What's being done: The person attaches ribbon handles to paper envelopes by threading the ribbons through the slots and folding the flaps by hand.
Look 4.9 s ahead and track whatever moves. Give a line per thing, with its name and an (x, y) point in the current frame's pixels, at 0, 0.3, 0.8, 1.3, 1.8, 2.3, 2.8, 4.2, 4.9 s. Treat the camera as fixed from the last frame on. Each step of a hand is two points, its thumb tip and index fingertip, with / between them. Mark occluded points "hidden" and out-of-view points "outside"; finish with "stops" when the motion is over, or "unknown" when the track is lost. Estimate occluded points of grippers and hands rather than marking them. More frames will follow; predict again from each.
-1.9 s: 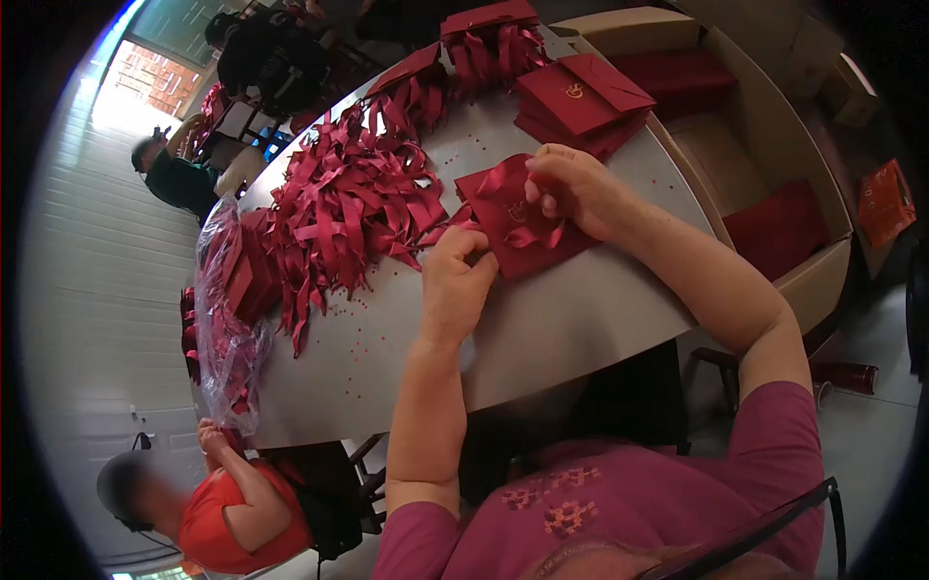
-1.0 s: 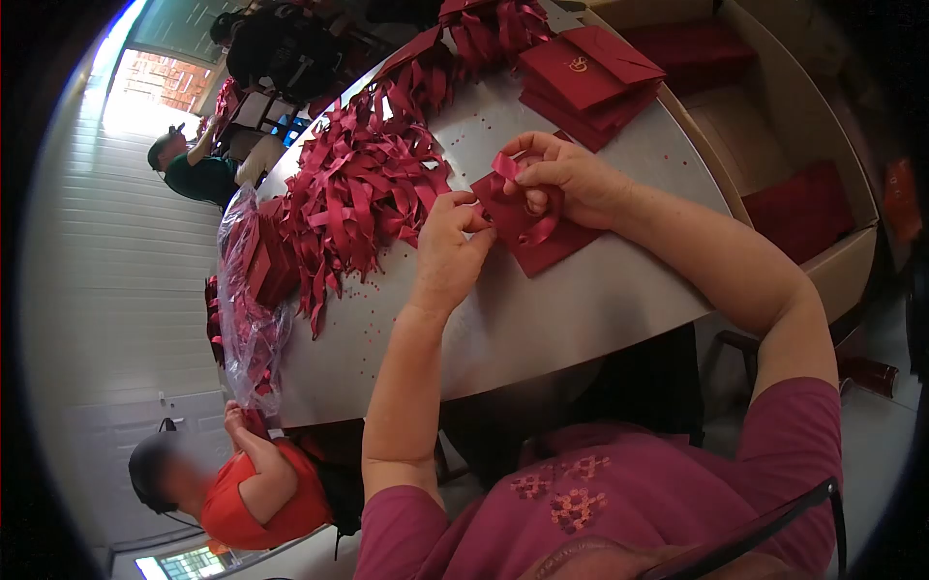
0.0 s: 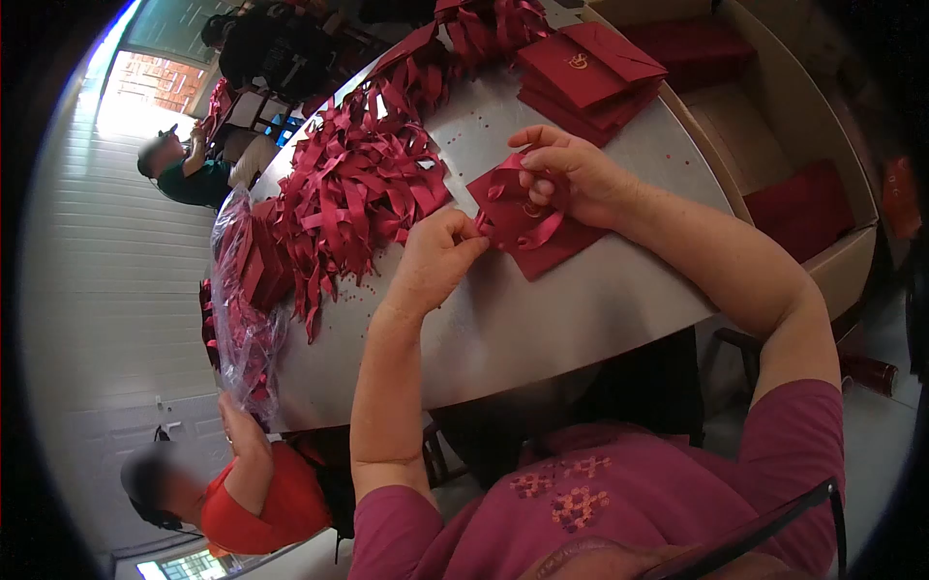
red paper envelope with gold logo: (531, 217) (527, 219) (524, 226) (528, 222) (525, 227) (465, 165) (406, 119) outside outside
red satin ribbon: (515, 225) (493, 230) (478, 246) (471, 258) (473, 262) (455, 253) (454, 202) (492, 29) (492, 29)
red paper envelope with gold logo: (589, 62) (589, 62) (589, 62) (589, 62) (589, 62) (589, 62) (589, 62) (595, 58) (510, 237)
left hand: (482, 243)/(472, 245) (457, 258)/(446, 263) (446, 276)/(436, 280) (423, 296)/(416, 298) (434, 213)/(435, 197) (412, 192)/(407, 174) (364, 212)/(373, 207) (388, 214)/(393, 220) (451, 225)/(420, 211)
right hand: (526, 163)/(514, 144) (525, 168)/(510, 150) (513, 160)/(500, 171) (516, 159)/(514, 177) (530, 142)/(511, 170) (571, 106)/(555, 95) (469, 123)/(469, 117) (602, 67)/(627, 42) (518, 265)/(538, 216)

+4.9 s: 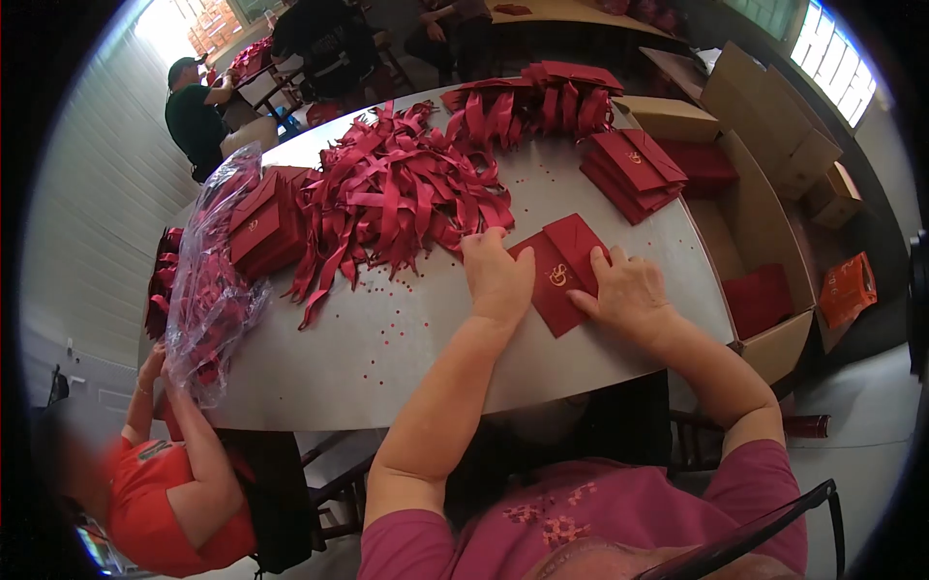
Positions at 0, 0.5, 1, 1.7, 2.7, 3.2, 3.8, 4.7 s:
red paper envelope with gold logo: (563, 271) (560, 265) (556, 263) (571, 282) (582, 299) (579, 306) (581, 303) (584, 290)
red satin ribbon: hidden hidden hidden (481, 177) (501, 165) (694, 143) (663, 143) (654, 276)
left hand: (521, 246)/(492, 226) (540, 257)/(514, 228) (529, 243)/(505, 227) (534, 261)/(518, 246) (545, 265)/(544, 253) stops
right hand: (578, 291)/(601, 257) (561, 285)/(588, 268) (563, 285)/(586, 265) (493, 164)/(487, 163) (511, 134)/(508, 132) (660, 90)/(649, 82) (710, 99)/(704, 86) (576, 257)/(573, 253)

